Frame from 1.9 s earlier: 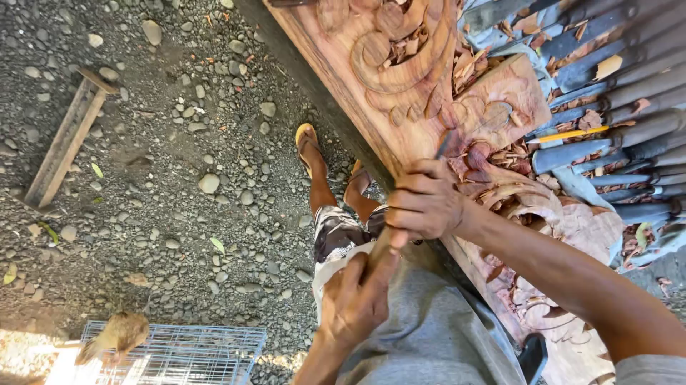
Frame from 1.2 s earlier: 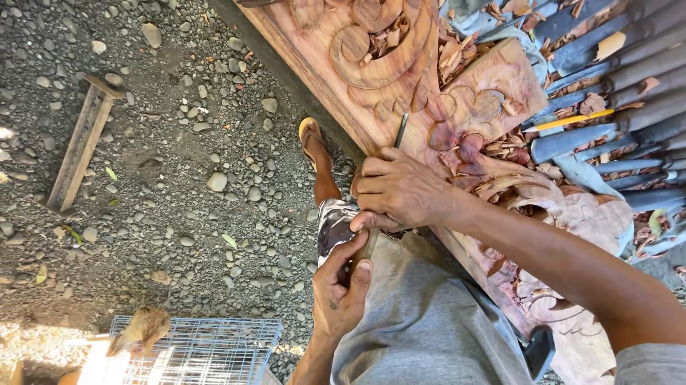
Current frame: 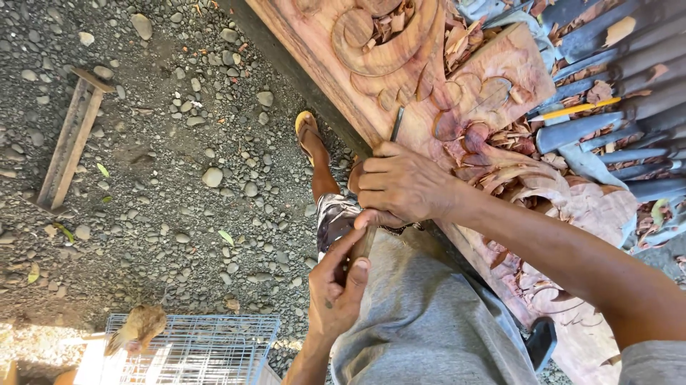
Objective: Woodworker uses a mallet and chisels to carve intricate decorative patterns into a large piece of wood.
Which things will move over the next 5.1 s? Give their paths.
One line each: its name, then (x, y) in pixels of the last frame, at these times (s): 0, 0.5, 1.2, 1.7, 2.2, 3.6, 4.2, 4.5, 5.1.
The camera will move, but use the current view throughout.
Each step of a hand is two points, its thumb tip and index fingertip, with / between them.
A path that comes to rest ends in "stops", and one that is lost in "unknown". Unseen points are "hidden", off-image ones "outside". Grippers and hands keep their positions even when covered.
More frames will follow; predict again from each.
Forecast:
narrow gouge with wooden handle: (375, 198) (381, 195) outside outside outside hidden hidden hidden hidden
pointed skew chisel with brown handle: hidden hidden hidden hidden hidden outside (364, 300) (394, 284) (406, 274)
left hand: (363, 260)/(359, 231) (361, 257)/(358, 231) (305, 186)/(313, 176) (152, 77)/(170, 44) (214, 34)/(235, 6) (254, 117)/(279, 86) (321, 378)/(358, 293) (370, 330)/(382, 282) (407, 348)/(402, 293)
right hand: (354, 229)/(377, 205) (358, 232)/(382, 208) outside outside outside outside (438, 261)/(415, 238) (414, 310)/(399, 275) (378, 280)/(411, 260)

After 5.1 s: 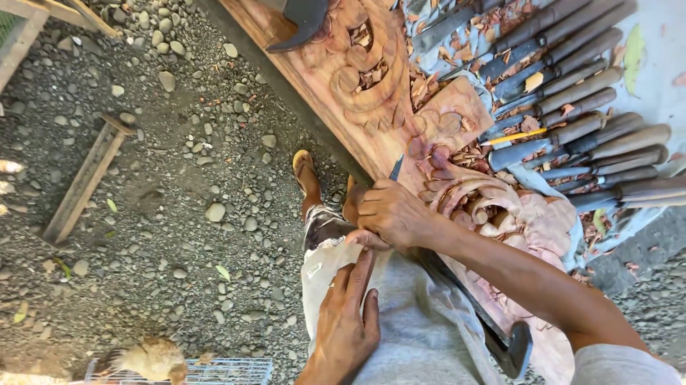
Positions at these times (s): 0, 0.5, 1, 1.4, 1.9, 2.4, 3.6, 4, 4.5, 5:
pointed skew chisel with brown handle: (371, 235) (371, 222) (370, 210) (370, 207) (373, 208) (374, 205) (377, 214) stops
left hand: (373, 292)/(366, 243) (360, 275)/(359, 236) (364, 251)/(360, 223) (362, 250)/(357, 224) (367, 256)/(362, 228) (366, 251)/(362, 228) (369, 263)/(367, 239) (369, 264)/(367, 241) (363, 259)/(366, 240) (362, 264)/(366, 238)
right hand: (351, 241)/(376, 229) (353, 230)/(379, 216) (349, 208)/(373, 203) (347, 205)/(370, 203) (355, 215)/(378, 204) (350, 204)/(381, 198) (360, 223)/(380, 207) stops

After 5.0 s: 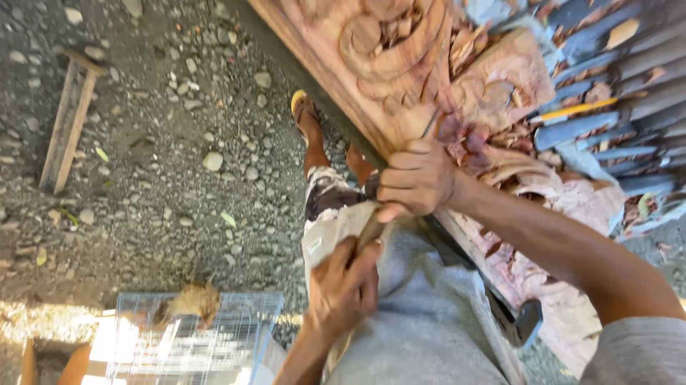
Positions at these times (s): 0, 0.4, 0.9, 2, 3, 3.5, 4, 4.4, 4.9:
pointed skew chisel with brown handle: (389, 201) (396, 211) (410, 211) (409, 212) (454, 290) (449, 296) (489, 286) (469, 280) (637, 182)
left hand: (367, 262)/(373, 236) (398, 277)/(379, 239) (419, 272)/(403, 235) (416, 268)/(400, 238) (437, 225)/(468, 211) (451, 217)/(479, 188) (445, 191)/(477, 154) (447, 195)/(477, 159) (430, 196)/(472, 174)
right hand: (364, 215)/(387, 195) (371, 206)/(393, 196) (378, 202)/(409, 199) (381, 214)/(401, 202) (476, 268)/(468, 283) (478, 293)/(444, 290) (507, 286)/(492, 290) (487, 278)/(474, 280) (609, 195)/(616, 176)

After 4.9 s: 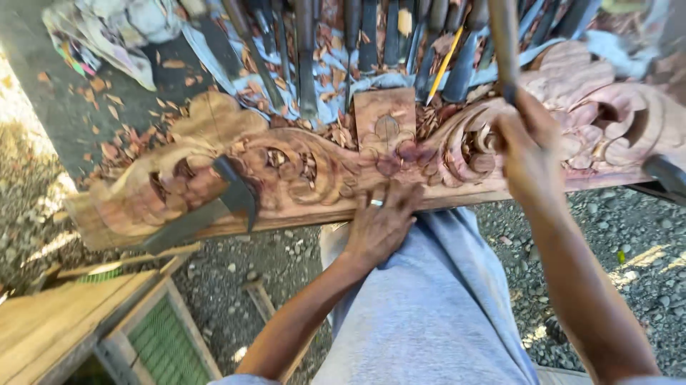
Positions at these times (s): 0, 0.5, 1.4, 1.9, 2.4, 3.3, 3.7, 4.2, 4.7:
pointed skew chisel with brown handle: (509, 80) (322, 17) hidden hidden hidden hidden hidden hidden hidden
left hand: (412, 216)/(417, 183) (400, 209)/(409, 191) (393, 200)/(415, 180) (413, 211)/(428, 174) (404, 219)/(401, 173) (393, 218)/(401, 179) (405, 227)/(417, 190) (404, 220)/(418, 184) (406, 218)/(412, 183)
right hand: (502, 107)/(495, 91) (313, 44)/(336, 16) (544, 24)/(544, 14) unknown

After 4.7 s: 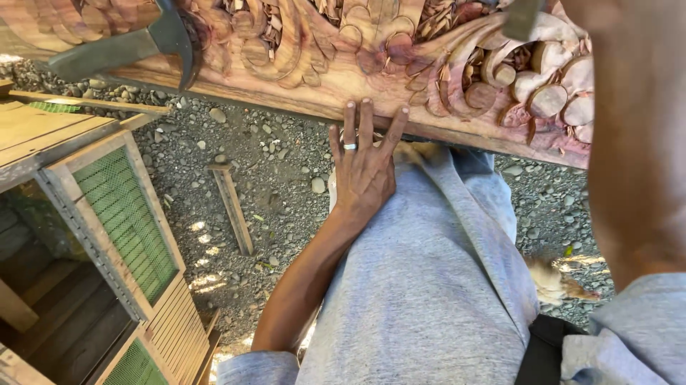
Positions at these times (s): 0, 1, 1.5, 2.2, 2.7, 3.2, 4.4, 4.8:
wide flat chisel with dark handle: (525, 15) (579, 73) (580, 73) (578, 75) (408, 198) (371, 197) (376, 196) (376, 190)
left hand: (385, 150)/(402, 109) (380, 158)/(409, 114) (380, 153)/(404, 112) (375, 150)/(402, 111) (354, 211)/(364, 189) (370, 239)/(362, 207) (372, 237)/(369, 215) (375, 227)/(370, 209)
right hand: (598, 4)/(582, 7) (616, 60)/(563, 61) (618, 57)/(569, 61) (612, 58)/(568, 63) (402, 194)/(411, 185) (362, 214)/(378, 191) (364, 206)/(378, 193) (361, 193)/(375, 189)

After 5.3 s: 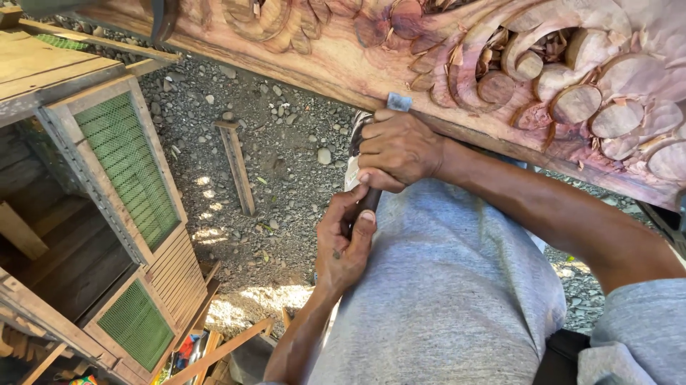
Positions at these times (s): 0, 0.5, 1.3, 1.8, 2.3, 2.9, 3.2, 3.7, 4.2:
wide flat chisel with dark handle: (377, 171) (381, 160) (377, 166) (379, 158) (382, 148) (378, 144) (382, 123) (390, 130) (388, 140)
left hand: (370, 212)/(367, 191) (375, 198)/(371, 180) (368, 206)/(365, 186) (367, 199)/(366, 179) (373, 194)/(369, 174) (370, 187)/(368, 164) (380, 173)/(377, 151) (374, 172)/(375, 147) (379, 176)/(379, 151)
right hand: (360, 177)/(377, 169) (360, 163)/(374, 161) (359, 172)/(376, 166) (361, 161)/(381, 156) (359, 154)/(381, 153) (358, 146)/(383, 145) (367, 128)/(388, 128) (371, 126)/(394, 128) (371, 129)/(398, 131)

